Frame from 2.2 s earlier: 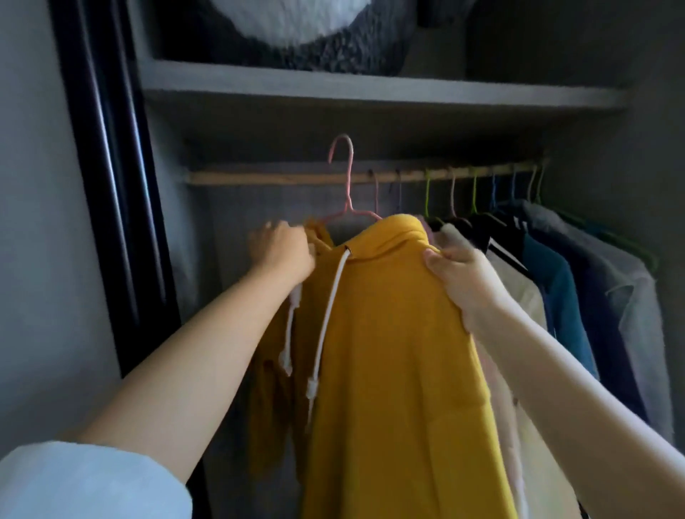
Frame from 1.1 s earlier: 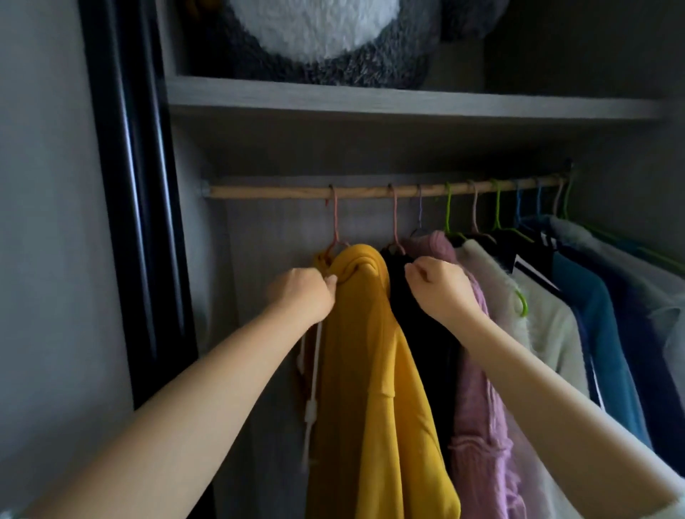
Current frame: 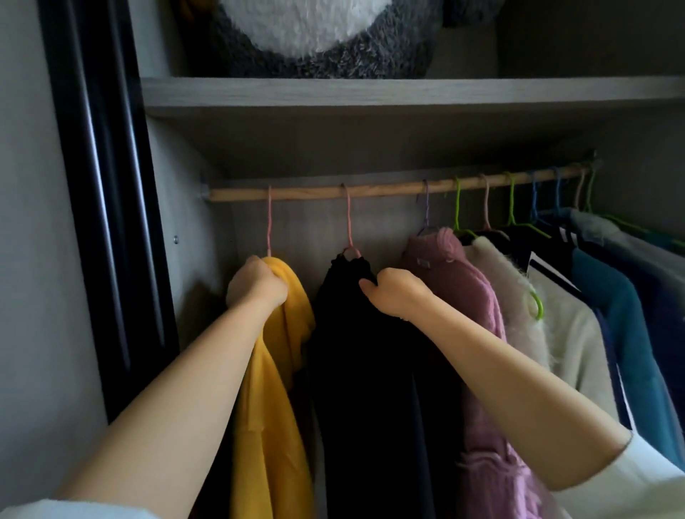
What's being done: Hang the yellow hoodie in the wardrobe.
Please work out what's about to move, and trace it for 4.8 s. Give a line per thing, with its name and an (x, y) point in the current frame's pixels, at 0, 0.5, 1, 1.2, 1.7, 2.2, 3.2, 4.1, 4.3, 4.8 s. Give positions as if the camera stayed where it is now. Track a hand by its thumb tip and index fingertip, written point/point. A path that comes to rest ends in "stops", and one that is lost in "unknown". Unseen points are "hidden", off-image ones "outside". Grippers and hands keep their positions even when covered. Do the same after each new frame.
yellow hoodie on pink hanger: (270, 401) (318, 418) (340, 299) (340, 299) (340, 299) (340, 299) (263, 340) (243, 319) (261, 452) (214, 506)
black garment on pink hanger: (369, 391) (382, 386) (386, 387) (384, 388) (359, 363) (318, 396) (325, 363) (322, 386) (332, 448) (332, 448)
pink knit sweater: (482, 407) (476, 381) (468, 369) (468, 369) (468, 369) (468, 369) (399, 356) (426, 389) stops
fuzzy cream sweater: (519, 326) (519, 326) (528, 400) (516, 394) (481, 385) (481, 385) (481, 385) (460, 396) (468, 425) (467, 440)
cream cardigan with navy trim: (578, 353) (578, 353) (578, 353) (578, 353) (587, 401) (551, 406) (546, 465) stops
left hand: (264, 273)/(254, 270) (334, 289)/(324, 273) (388, 279)/(372, 264) (414, 287)/(394, 289) (352, 301)/(358, 276) (302, 287)/(303, 276) (242, 252)/(240, 248) (342, 286)/(325, 275) (281, 306)/(271, 307) (36, 469)/(36, 428)
right hand: (363, 277)/(379, 287) (437, 266)/(441, 260) (472, 241)/(486, 238) (492, 269)/(492, 268) (490, 237)/(503, 239) (492, 266)/(496, 274) (388, 269)/(391, 263) (437, 268)/(447, 265) (417, 251)/(433, 248) (278, 401)/(286, 401)

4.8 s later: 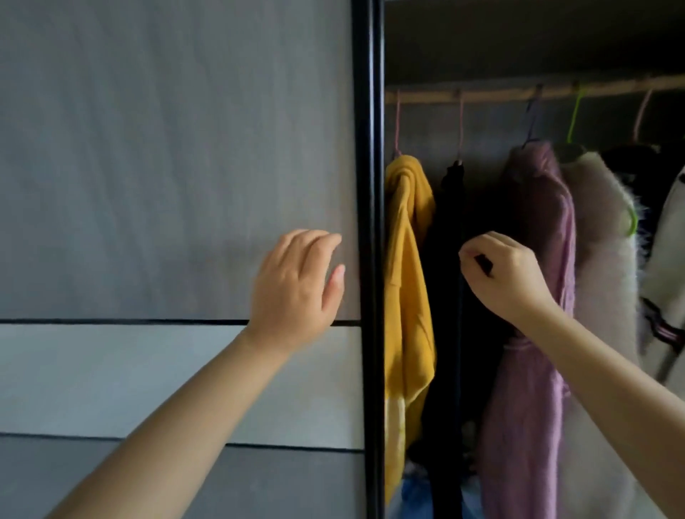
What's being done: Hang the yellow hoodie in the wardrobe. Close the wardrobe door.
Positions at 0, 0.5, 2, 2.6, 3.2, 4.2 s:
gray sliding wardrobe door with white band: (161, 358) (72, 386) (213, 368) (423, 383) (605, 387) (649, 396)
left hand: (336, 259)/(335, 236) (249, 336)/(249, 287) (312, 323)/(313, 283) (472, 318)/(478, 278) (543, 328)/(550, 285) (648, 391)/(676, 346)
right hand: (463, 254)/(456, 261) (343, 294)/(368, 260) (497, 314)/(489, 273) outside (663, 310)/outside outside

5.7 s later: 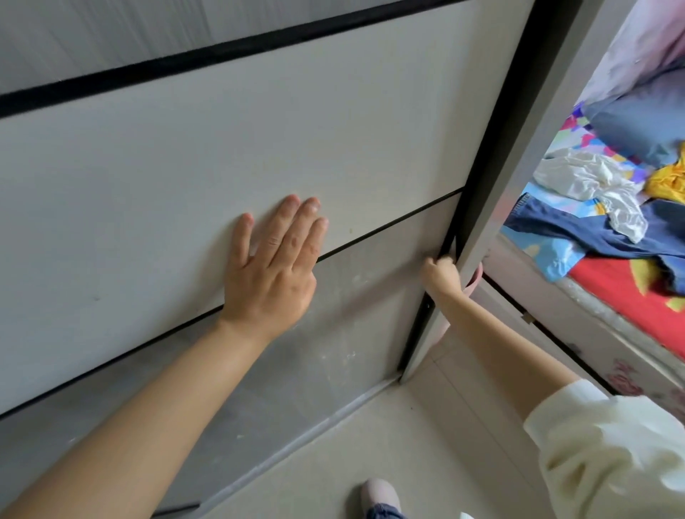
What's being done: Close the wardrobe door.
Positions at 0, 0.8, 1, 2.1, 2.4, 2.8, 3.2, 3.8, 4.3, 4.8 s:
gray sliding wardrobe door with white band: (236, 193) (141, 210) (130, 211) (169, 201) (189, 204) (180, 211) outside stops
left hand: (296, 248)/(318, 207) (223, 286)/(233, 248) (212, 293)/(223, 255) (264, 269)/(285, 230) (299, 252)/(322, 210) (298, 254)/(310, 222) (225, 320)/(233, 285) outside unknown
right hand: (431, 256)/(445, 258) (410, 225)/(389, 237) (409, 238)/(394, 247) (393, 230)/(422, 199) (432, 205)/(461, 183) (436, 200)/(469, 180) (388, 239)/(423, 202) outside unknown

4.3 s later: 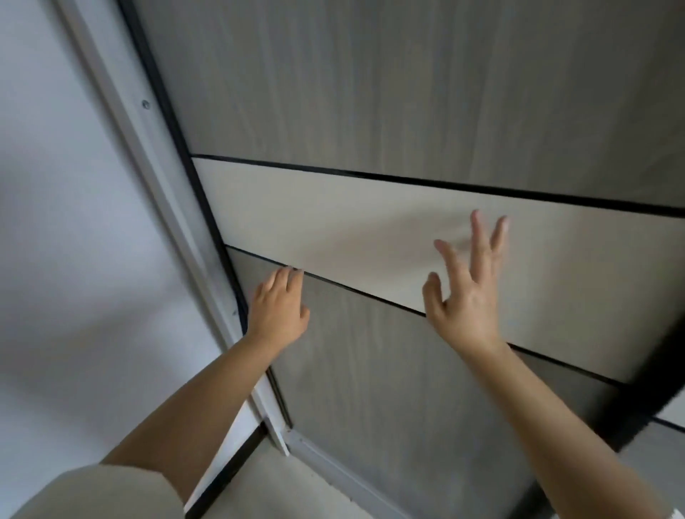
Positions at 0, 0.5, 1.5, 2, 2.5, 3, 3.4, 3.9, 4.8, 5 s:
gray sliding wardrobe door with white band: (417, 251) (310, 221) (390, 239) (513, 270) (620, 300) (615, 299) (611, 294) (634, 308) (682, 308) outside
left hand: (297, 314)/(293, 276) (208, 192)/(190, 182) (278, 195)/(269, 213) (417, 206)/(421, 226) (546, 232)/(547, 241) (546, 216)/(568, 207) (547, 216)/(530, 227) (569, 213)/(619, 248) (652, 211)/outside (657, 230)/(681, 235)
right hand: (440, 270)/(438, 241) (257, 218)/(263, 210) (365, 245)/(365, 221) (494, 288)/(512, 255) outside (670, 316)/outside outside (662, 323)/outside (655, 330)/(673, 334) (656, 339)/(673, 339)

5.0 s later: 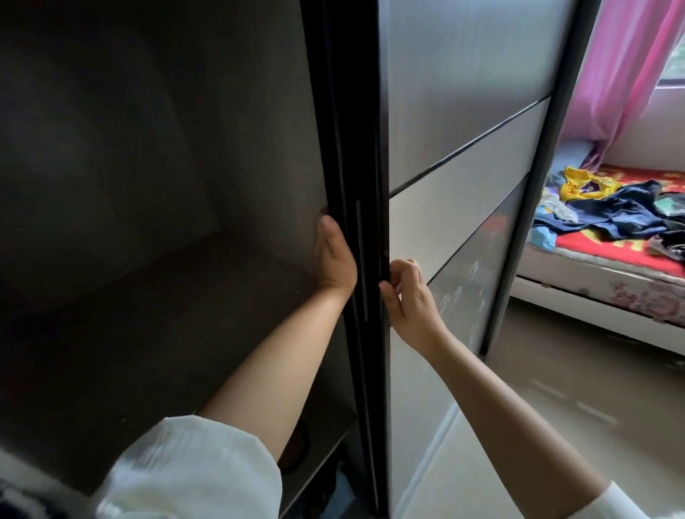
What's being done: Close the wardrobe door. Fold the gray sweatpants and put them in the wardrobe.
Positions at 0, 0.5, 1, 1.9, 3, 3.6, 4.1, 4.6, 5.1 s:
left hand: (323, 220)/(322, 217) (326, 252)/(327, 249) (403, 386)/(401, 375) outside outside outside outside outside outside
right hand: (385, 278)/(389, 272) (397, 295)/(393, 275) (531, 399)/(514, 370) outside outside outside outside outside outside

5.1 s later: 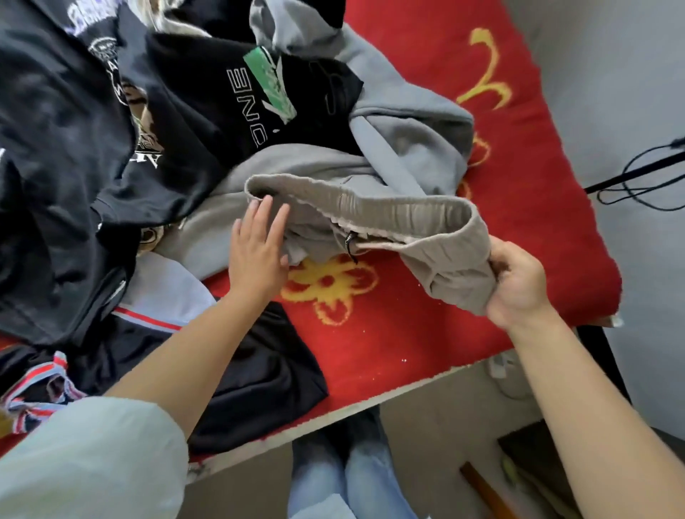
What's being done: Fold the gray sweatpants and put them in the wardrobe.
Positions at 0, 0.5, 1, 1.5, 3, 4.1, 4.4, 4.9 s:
gray sweatpants: (396, 209) (380, 206) (378, 202) (546, 282) hidden outside hidden hidden
left hand: (279, 258)/(278, 206) (290, 231)/(292, 225) (274, 247)/(257, 239) unknown
right hand: (464, 249)/(438, 243) (449, 281)/(425, 246) (509, 263)/(508, 256) unknown

